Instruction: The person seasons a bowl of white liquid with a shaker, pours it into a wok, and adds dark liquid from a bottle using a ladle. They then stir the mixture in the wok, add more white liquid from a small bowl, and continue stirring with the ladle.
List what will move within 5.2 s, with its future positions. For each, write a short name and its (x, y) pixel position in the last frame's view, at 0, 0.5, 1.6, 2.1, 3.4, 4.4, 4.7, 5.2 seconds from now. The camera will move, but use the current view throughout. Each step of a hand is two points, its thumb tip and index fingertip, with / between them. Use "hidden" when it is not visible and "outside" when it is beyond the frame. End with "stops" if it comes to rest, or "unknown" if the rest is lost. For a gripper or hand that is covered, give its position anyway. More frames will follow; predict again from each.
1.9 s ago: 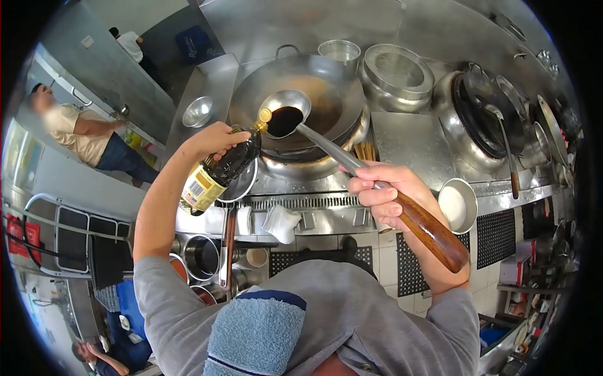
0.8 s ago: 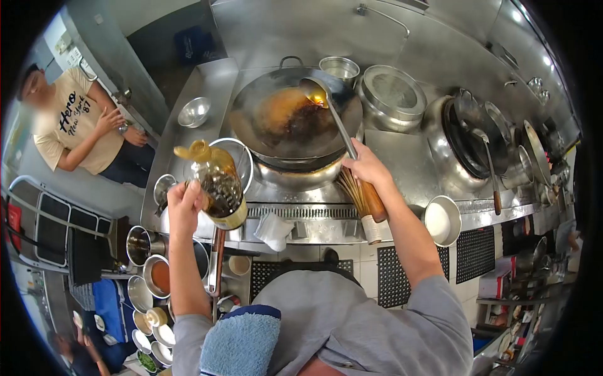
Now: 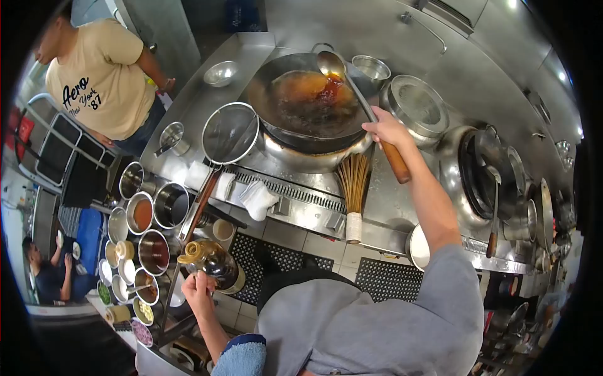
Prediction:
dark sauce bottle with yellow label: (213, 264) (226, 292) (222, 256) hidden hidden hidden hidden hidden
steel ladle with wooden handle: (364, 106) (342, 120) (275, 144) (327, 124) (390, 98) (218, 191) (174, 232) (176, 234)
left hand: (199, 271)/(207, 283) (223, 299)/(230, 308) (228, 259)/(230, 260) (209, 255)/(212, 253) (237, 290)/(238, 292) (193, 259)/(193, 254) (170, 251)/(163, 236) (173, 250)/(167, 231)
right hand: (364, 128)/(367, 113) (341, 159)/(340, 129) (258, 255)/(256, 240) (347, 153)/(350, 125) (395, 109)/(394, 111) (253, 217)/(241, 203) (191, 258)/(197, 241) (191, 260)/(197, 240)

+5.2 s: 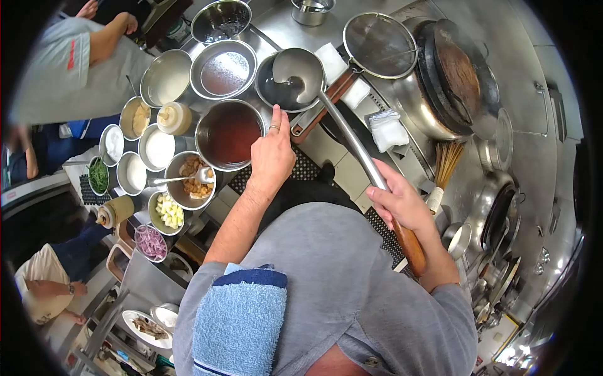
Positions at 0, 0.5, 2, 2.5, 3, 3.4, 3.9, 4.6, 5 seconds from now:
steel ladle with wooden handle: (356, 146) (368, 150) (412, 146) (519, 154) (501, 144) (498, 140) (527, 145) (496, 133) (508, 145)
left hand: (280, 146)/(281, 114) (281, 147)/(281, 114) (289, 142)/(283, 119) (366, 178)/(365, 165) (287, 184)/(287, 185) (279, 183)/(279, 183) (276, 177)/(277, 175) (285, 169)/(286, 172) (282, 176)/(281, 177)
right hand: (369, 192)/(365, 160) (384, 191)/(371, 165) (450, 184)/(422, 166) (520, 175)/(515, 160) (491, 151)/(492, 148) (502, 147)/(492, 139) (526, 153)/(523, 151) (490, 143)/(487, 134) (508, 158)/(504, 151)

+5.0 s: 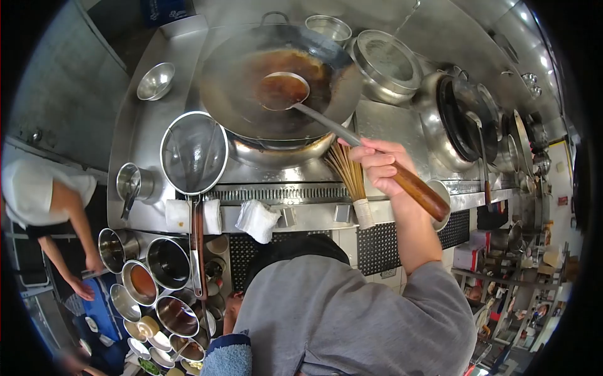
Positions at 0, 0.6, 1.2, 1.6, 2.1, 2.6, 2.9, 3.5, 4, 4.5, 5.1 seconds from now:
steel ladle with wooden handle: (345, 134) (396, 91) (346, 130) (389, 117) (403, 114) (289, 240) (211, 319) (220, 316) (218, 309) (262, 233) (364, 108)
left hand: (241, 294)/(243, 292) (241, 290)/(242, 288) (261, 305)/(259, 301) (272, 311)/(269, 308) (255, 314)/(256, 310) (260, 328)/(258, 328) (256, 329)/(256, 327) (261, 332)/(264, 330) (260, 329)/(263, 327) (280, 327)/(281, 325) (318, 327)/(320, 325)
right hand: (368, 138)/(352, 140) (407, 109)/(397, 101) (356, 136)/(343, 132) (402, 125)/(399, 124) (407, 150)/(406, 114) (334, 276)/(303, 250) (253, 345)/(235, 318) (245, 337)/(230, 311) (252, 333)/(236, 306) (322, 239)/(280, 238) (371, 138)/(361, 109)

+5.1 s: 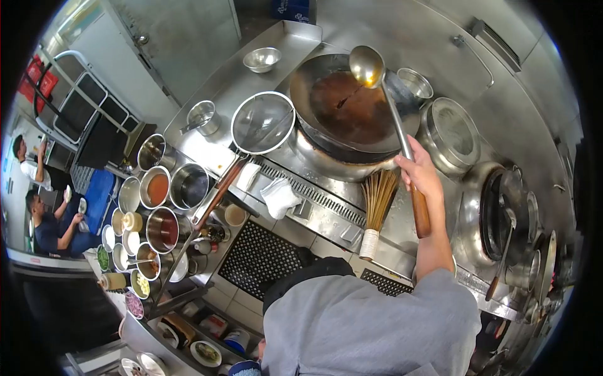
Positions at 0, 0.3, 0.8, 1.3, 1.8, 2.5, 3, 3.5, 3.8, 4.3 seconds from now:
steel ladle with wooden handle: (401, 134) (406, 127) (404, 144) (401, 164) (396, 187) (390, 147) (398, 159) (389, 170) stops
shallow steel bowl: (153, 365) (153, 365) (153, 365) (153, 365) (152, 364) (156, 331) (255, 127) (347, 82) (360, 73) (371, 72)
left hand: (268, 333)/(271, 332) (258, 330)/(259, 327) (257, 342)/(255, 338) (221, 365)/(220, 361) (157, 362)/(160, 355) (179, 345)/(170, 340) (226, 152)/(233, 140) (332, 72)/(330, 73) (348, 59)/(350, 60) (355, 70)/(355, 71)
right hand: (398, 158)/(400, 136) (406, 151)/(404, 133) (377, 158)/(377, 136) (364, 158)/(365, 133) (399, 230)/(396, 216) (391, 168)/(398, 148) (380, 192)/(395, 175) (368, 204)/(386, 188) (366, 208)/(386, 191) (369, 210)/(392, 195)

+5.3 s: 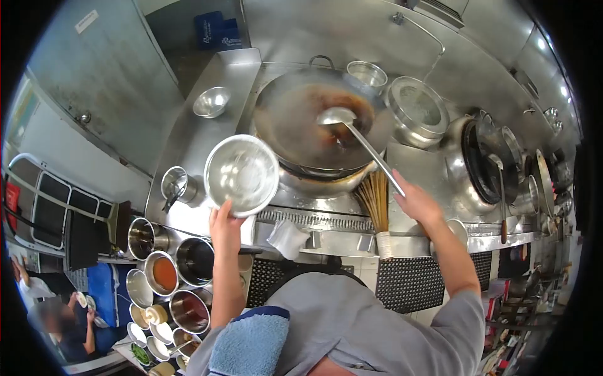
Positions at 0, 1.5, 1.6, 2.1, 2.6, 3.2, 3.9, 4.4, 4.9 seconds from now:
steel ladle with wooden handle: (379, 160) (395, 167) (391, 160) (367, 162) (404, 175) (414, 150) (369, 176) (410, 165) (392, 138)
shallow steel bowl: (241, 175) (242, 199) (240, 201) (228, 215) (233, 204) (236, 202) (227, 205) (229, 205) (243, 214)
left hand: (229, 202)/(231, 195) (226, 227)/(224, 220) (224, 230)/(223, 223) (215, 243)/(214, 234) (216, 231)/(216, 223) (221, 229)/(221, 222) (213, 231)/(213, 224) (212, 230)/(214, 225) (224, 243)/(224, 235)
right hand: (399, 197)/(397, 170) (403, 197)/(400, 177) (396, 186)/(393, 170) (381, 166)/(369, 167) (424, 177)/(410, 181) (417, 167)/(412, 156) (385, 181)/(371, 182) (427, 174)/(419, 172) (395, 160)/(392, 145)

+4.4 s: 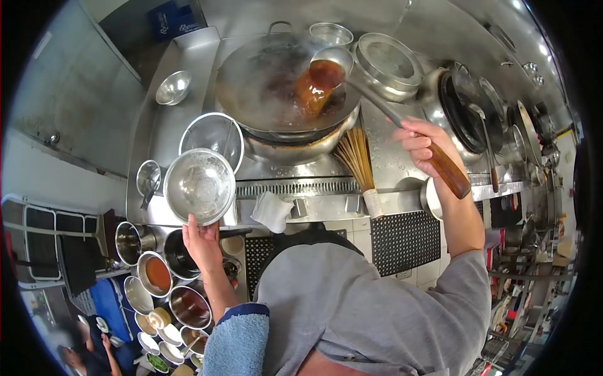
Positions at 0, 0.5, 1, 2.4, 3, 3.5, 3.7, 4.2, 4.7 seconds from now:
steel ladle with wooden handle: (388, 113) (364, 90) (338, 127) (330, 124) (388, 122) (384, 95) (352, 104) (343, 134) (402, 111)
shallow steel bowl: (200, 187) (211, 195) (194, 176) (198, 173) (203, 167) (202, 168) (198, 172) (200, 171) (206, 165)
left hand: (190, 217)/(192, 212) (204, 228)/(202, 220) (188, 208)/(185, 204) (181, 202)/(177, 202) (184, 194)/(181, 189) (185, 196)/(181, 191) (182, 200)/(179, 198) (183, 199)/(180, 195) (188, 191)/(184, 186)
right hand: (408, 120)/(399, 120) (371, 112)/(365, 98) (358, 131)/(341, 133) (342, 130)/(328, 130) (409, 133)/(399, 132) (389, 117)/(383, 101) (351, 126)/(351, 111) (367, 137)/(347, 139) (422, 126)/(404, 118)

